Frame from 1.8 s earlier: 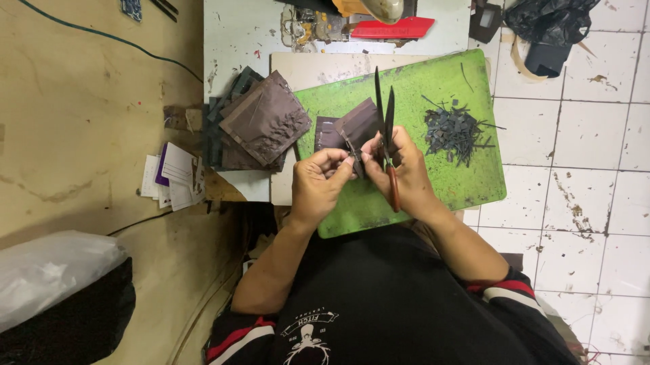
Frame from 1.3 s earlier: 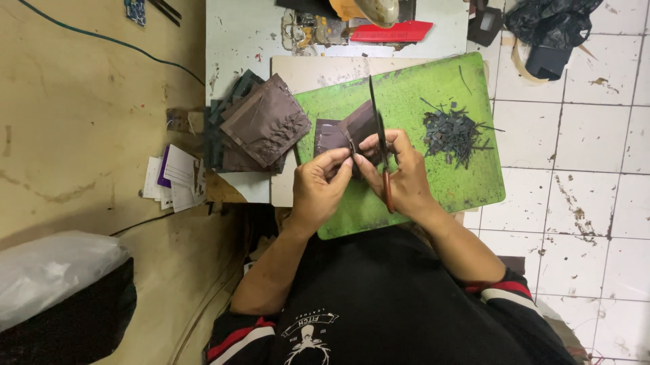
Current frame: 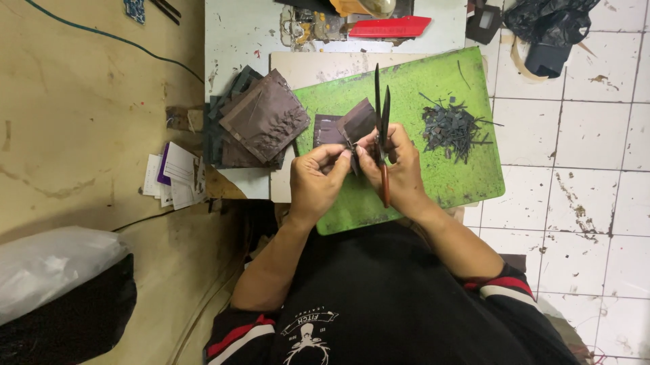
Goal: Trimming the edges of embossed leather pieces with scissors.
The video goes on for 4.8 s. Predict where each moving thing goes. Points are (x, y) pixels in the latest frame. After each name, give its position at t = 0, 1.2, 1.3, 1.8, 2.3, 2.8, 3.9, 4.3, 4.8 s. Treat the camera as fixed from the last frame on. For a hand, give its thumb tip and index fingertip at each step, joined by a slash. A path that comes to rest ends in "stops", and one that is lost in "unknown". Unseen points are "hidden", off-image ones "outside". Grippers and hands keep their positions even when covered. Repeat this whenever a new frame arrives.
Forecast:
large scissors with red-brown handles: (381, 145) (371, 144) (373, 140) (373, 138) (365, 141) (363, 143) (380, 133) (370, 134) (375, 128)
left hand: (348, 154)/(351, 148) (344, 148)/(348, 146) (340, 150)/(345, 147) (342, 147)/(346, 140) (344, 145)/(350, 140) (343, 148)/(349, 142) (341, 143)/(343, 136) (346, 140)/(346, 135) (344, 134)/(344, 128)
right hand: (359, 148)/(368, 141) (353, 145)/(359, 137) (353, 146)/(359, 136) (349, 145)/(358, 132) (351, 142)/(359, 133) (350, 143)/(359, 135) (353, 139)/(364, 128) (350, 138)/(357, 130) (352, 132)/(360, 120)

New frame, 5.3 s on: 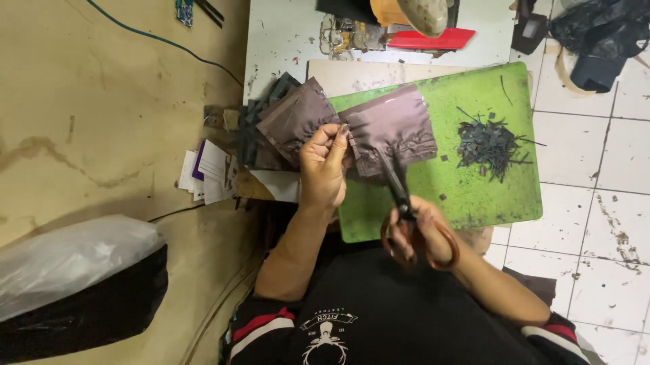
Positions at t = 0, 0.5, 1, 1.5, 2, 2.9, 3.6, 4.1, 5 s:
large scissors with red-brown handles: (404, 208) (396, 216) (393, 210) (390, 209) (392, 210) (392, 203) stops
brown embossed leather piece: (391, 130) (393, 135) (398, 136) (400, 130) (392, 130) (402, 126) (398, 127) (396, 130) (406, 132)
left hand: (344, 129)/(349, 129) (355, 135)/(359, 137) (360, 136)/(365, 138) (358, 131)/(363, 132) (356, 132)/(361, 133) (354, 135)/(360, 135) (353, 135)/(358, 135) (357, 135)/(363, 135) (364, 137)/(369, 136)
right hand: (429, 205)/(391, 218) (423, 212)/(385, 231) (416, 206)/(380, 221) (411, 207)/(376, 222) (416, 206)/(380, 222) (412, 200)/(379, 216) (409, 197)/(382, 218) stops

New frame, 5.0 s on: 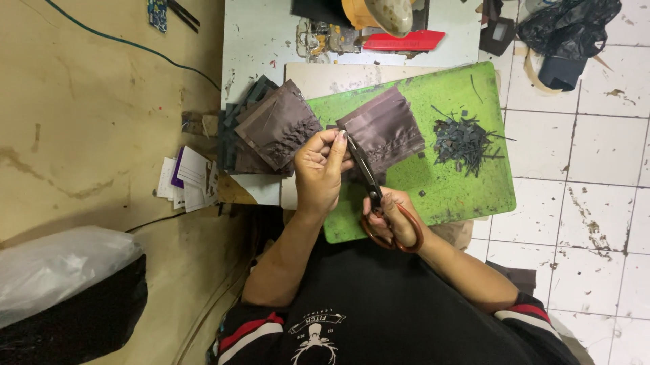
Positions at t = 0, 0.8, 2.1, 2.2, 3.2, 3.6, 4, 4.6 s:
large scissors with red-brown handles: (375, 196) (375, 192) (427, 183) (419, 189) (452, 140) (484, 131) (501, 129) (513, 128)
brown embossed leather piece: (382, 129) (384, 133) (384, 147) (379, 147) (387, 150) (420, 138) (433, 133) (447, 133)
left hand: (341, 136)/(347, 134) (343, 139)/(350, 140) (353, 138)/(361, 138) (348, 140)/(358, 139) (354, 153)/(355, 143) (398, 164)/(408, 154) (384, 145)/(396, 132) (379, 132)/(382, 123)
right hand: (386, 191)/(362, 211) (387, 187)/(362, 207) (448, 181)/(410, 198) (440, 186)/(404, 203) (415, 157)/(424, 141) (456, 141)/(466, 133) (468, 138)/(478, 135) (481, 138)/(491, 133)

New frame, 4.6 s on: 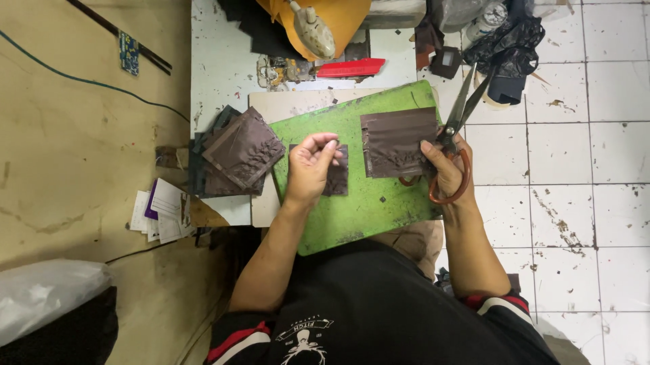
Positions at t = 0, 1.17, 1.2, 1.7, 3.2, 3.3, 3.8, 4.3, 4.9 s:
large scissors with red-brown handles: (449, 132) (416, 123) (415, 123) (417, 137) (422, 169) (423, 169) (410, 157) (429, 120) (445, 114)
brown embossed leather piece: (399, 143) (365, 139) (364, 138) (284, 144) (241, 147) stops
brown embossed leather piece: (329, 172) (329, 172) (329, 172) (329, 172) (332, 170) (334, 169) (366, 157) (370, 143) (382, 132)
left hand: (334, 145)/(336, 136) (337, 139)/(344, 135) (348, 139)/(348, 130) (273, 156)/(266, 153) (327, 174)/(314, 149) (328, 172)/(318, 157) (363, 153)/(357, 146) (361, 224)/(341, 190) (350, 169)/(358, 158)
right hand: (424, 143)/(433, 138) (388, 137)/(398, 126) (384, 139)/(395, 126) (398, 138)/(406, 130) (406, 173)/(414, 167) (407, 174)/(415, 166) (380, 166)/(408, 150) (399, 131)/(417, 123) (412, 121)/(431, 118)

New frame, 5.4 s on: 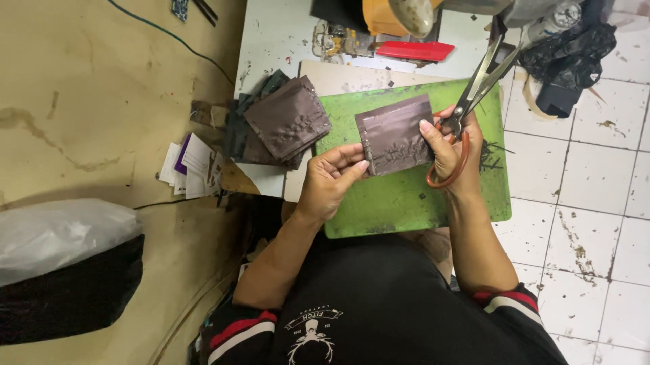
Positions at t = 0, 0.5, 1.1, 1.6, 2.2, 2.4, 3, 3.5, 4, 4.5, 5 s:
large scissors with red-brown handles: (459, 113) (429, 137) (403, 152) (399, 145) (389, 152) (388, 153) (384, 152) (399, 142) (398, 141) (390, 146) (391, 146)
brown embossed leather piece: (396, 135) (375, 140) (377, 135) (376, 131) stops
left hand: (365, 163)/(363, 146) (363, 158)/(364, 152) (366, 161)/(369, 157) (362, 153)/(364, 148) (366, 155)/(370, 149) (364, 155)/(369, 149) (363, 156)/(368, 151) (358, 154)/(363, 148) (359, 149)/(362, 143) (364, 150)/(369, 145) (357, 150)/(361, 145)
right hand: (426, 121)/(444, 115) (395, 138)/(417, 131) (376, 159)/(384, 148) (376, 153)/(384, 143) (373, 152)/(382, 145) (372, 155)/(379, 145) (372, 151)/(376, 145) (372, 147)/(382, 136) (374, 146)/(382, 135) (372, 148)/(377, 138) (368, 151)/(376, 142)

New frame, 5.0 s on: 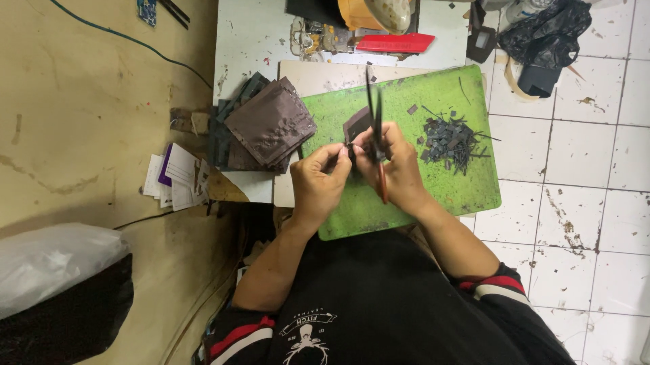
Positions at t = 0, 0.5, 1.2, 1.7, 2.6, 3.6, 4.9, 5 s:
large scissors with red-brown handles: (378, 146) (382, 139) (379, 141) (381, 136) (368, 206) (361, 200) stops
left hand: (343, 152)/(347, 147) (345, 148)/(348, 142) (355, 146)/(355, 140) (343, 142)/(347, 138) (312, 126)/(315, 129) (314, 127)/(317, 129) (319, 132)/(321, 133) (319, 131)/(321, 132)
right hand: (355, 152)/(362, 142) (355, 148)/(366, 135) (356, 148)/(363, 139) (354, 141)/(364, 130) (395, 198)/(359, 221) (380, 193)/(349, 211) stops

